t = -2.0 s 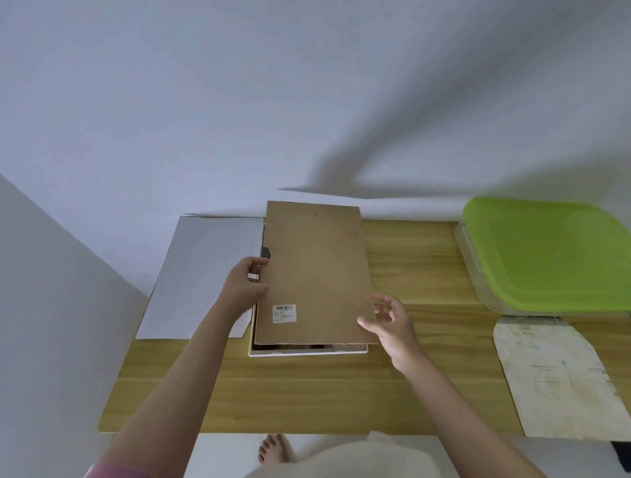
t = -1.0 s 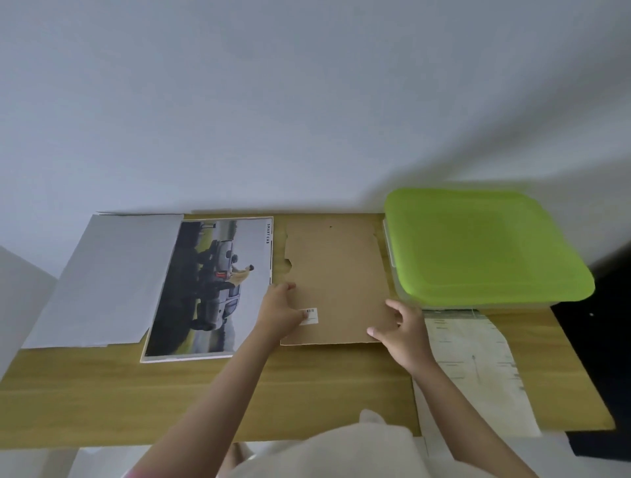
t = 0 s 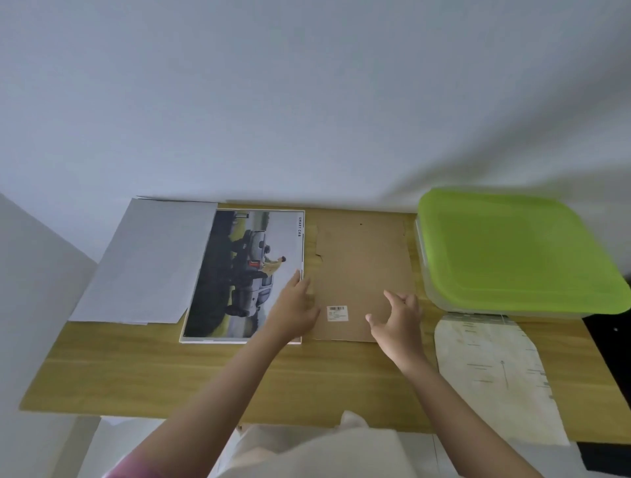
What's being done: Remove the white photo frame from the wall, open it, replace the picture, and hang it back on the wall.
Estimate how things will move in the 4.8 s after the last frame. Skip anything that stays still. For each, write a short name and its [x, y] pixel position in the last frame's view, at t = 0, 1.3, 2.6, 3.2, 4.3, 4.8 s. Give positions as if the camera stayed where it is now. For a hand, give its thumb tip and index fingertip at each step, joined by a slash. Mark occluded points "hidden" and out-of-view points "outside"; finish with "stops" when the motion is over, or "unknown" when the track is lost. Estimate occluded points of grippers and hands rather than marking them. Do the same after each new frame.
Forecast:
large picture of man and truck: [247, 273] [270, 282] [277, 250] [353, 289] [465, 377] [462, 367]
left hand: [323, 303]/[309, 272] [219, 332]/[207, 266] [211, 294]/[200, 251] [268, 281]/[282, 244] [444, 353]/[434, 320] [459, 381]/[439, 308]
right hand: [369, 313]/[389, 290] [277, 249]/[300, 216] [255, 181]/[271, 156] [418, 236]/[427, 222] [620, 421]/[627, 409] [587, 403]/[613, 391]

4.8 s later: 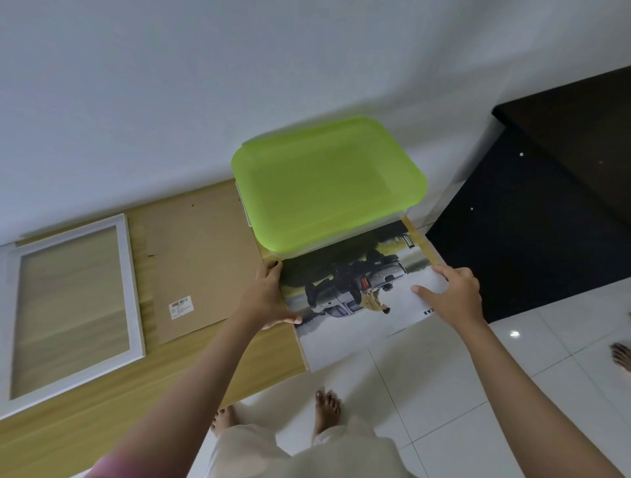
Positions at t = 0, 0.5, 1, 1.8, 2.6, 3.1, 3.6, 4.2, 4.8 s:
large picture of man and truck: [363, 293] [362, 290] [388, 276] stops
white Document Frame A4 sheet: outside outside outside outside outside outside [48, 322] [82, 312] [79, 306]
left hand: [305, 320]/[279, 260] [303, 312]/[281, 264] [148, 313]/[137, 291] outside outside outside outside [25, 384]/[3, 354] [29, 403]/[2, 344]
right hand: [414, 287]/[433, 268] [412, 284]/[430, 262] [228, 281]/[234, 263] outside outside outside [78, 251]/[81, 236] [114, 259]/[119, 240] [118, 256]/[123, 236]

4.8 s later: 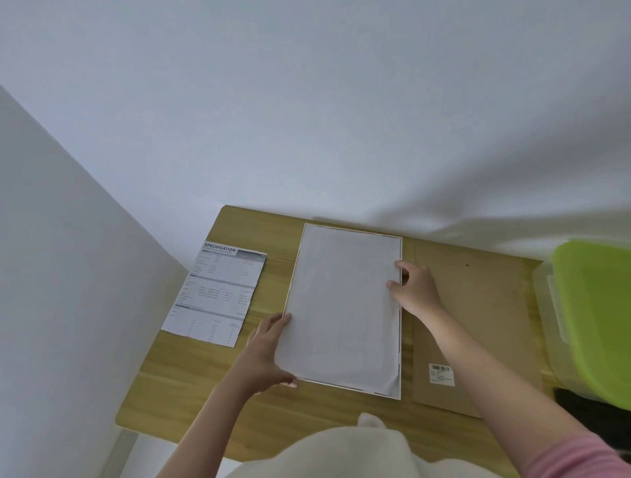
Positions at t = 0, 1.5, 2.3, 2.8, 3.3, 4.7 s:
large brown backing board: [471, 325] [472, 331] [415, 316] [334, 300] stops
large white A4 frame: [345, 309] [345, 309] [345, 309] [345, 309] [345, 309] [329, 300]
white Document Frame A4 sheet: [344, 307] [319, 293] [319, 293] hidden hidden hidden
left hand: [301, 384]/[289, 311] [452, 392]/[419, 354] [363, 372]/[354, 333] [271, 343]/[269, 311] [274, 334]/[275, 310] [274, 328]/[277, 312]
right hand: [390, 280]/[396, 262] [519, 381]/[541, 364] [454, 366]/[480, 349] [357, 340]/[388, 322] [357, 344]/[375, 329] [362, 341]/[383, 329]

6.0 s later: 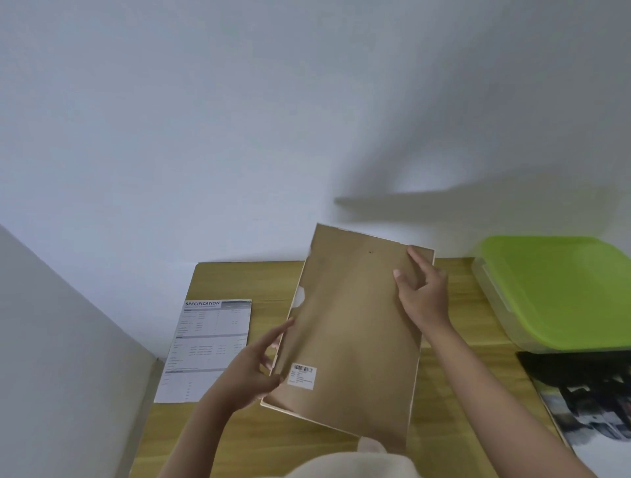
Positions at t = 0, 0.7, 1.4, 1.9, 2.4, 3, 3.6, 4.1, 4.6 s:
large brown backing board: [355, 333] [362, 290] [380, 258] hidden hidden hidden hidden hidden hidden
large white A4 frame: [355, 333] [363, 290] [371, 253] [430, 290] [426, 278] [491, 156] outside outside outside
white Document Frame A4 sheet: hidden hidden hidden [427, 276] [423, 277] [486, 157] outside outside outside
left hand: [285, 375]/[295, 317] [297, 325]/[300, 283] [333, 316]/[350, 283] [425, 374]/[427, 319] [372, 288]/[362, 255] [405, 180]/[410, 137] outside outside outside
right hand: [396, 271]/[410, 247] [417, 240]/[436, 217] [368, 252]/[397, 205] [435, 280]/[477, 234] [505, 286]/[524, 248] [586, 148]/[614, 107] outside outside outside

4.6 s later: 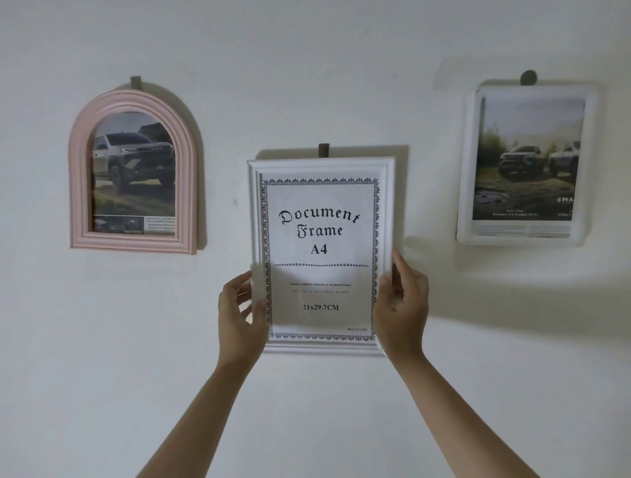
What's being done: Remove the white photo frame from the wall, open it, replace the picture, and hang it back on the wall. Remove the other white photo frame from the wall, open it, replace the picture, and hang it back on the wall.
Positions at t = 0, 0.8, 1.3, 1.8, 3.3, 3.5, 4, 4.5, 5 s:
large white A4 frame: [320, 256] [320, 283] [320, 283] [320, 283] [320, 283] [320, 283] [320, 283] [320, 283] hidden
white Document Frame A4 sheet: [320, 258] [321, 283] [321, 283] [321, 283] [321, 283] [321, 283] [321, 283] [321, 283] hidden
small white rounded frame: [527, 166] [527, 166] [517, 170] [528, 165] outside outside outside outside outside
small truck picture with printed back: [527, 166] [527, 166] [518, 168] [529, 163] outside hidden hidden hidden hidden
left hand: [263, 301]/[253, 274] [432, 287]/[410, 242] [483, 247]/[468, 197] [490, 242]/[474, 191] outside outside outside outside outside
right hand: [384, 279]/[396, 252] [509, 264]/[548, 234] [506, 251]/[588, 200] [519, 252]/[605, 196] outside outside outside outside outside

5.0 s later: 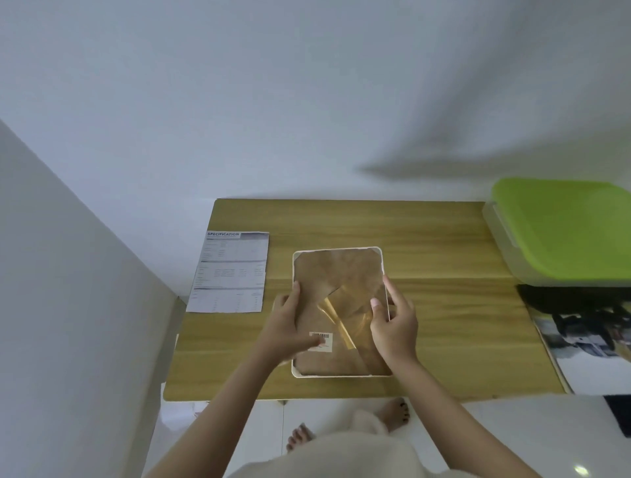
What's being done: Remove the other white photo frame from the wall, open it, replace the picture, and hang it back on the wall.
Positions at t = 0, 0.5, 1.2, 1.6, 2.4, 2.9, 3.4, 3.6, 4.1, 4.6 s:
small taped brown backing board: [340, 311] [343, 315] [343, 315] [344, 314] [344, 315] [342, 307] [343, 302] [345, 300] [363, 274] [442, 288]
left hand: [325, 341]/[296, 280] [329, 379]/[301, 294] [331, 381]/[301, 295] [330, 380]/[302, 294] [331, 380]/[301, 294] [335, 377]/[302, 289] [335, 373]/[306, 291] [336, 372]/[308, 290] [357, 340]/[321, 269] [442, 341]/[402, 295]
right hand: [375, 300]/[384, 276] [372, 305]/[379, 285] [351, 292]/[372, 264] [348, 292]/[372, 266] [350, 292]/[374, 265] [352, 283]/[372, 254] [369, 314]/[382, 285] [372, 336]/[386, 298] [391, 305]/[404, 271] [470, 313]/[478, 285]

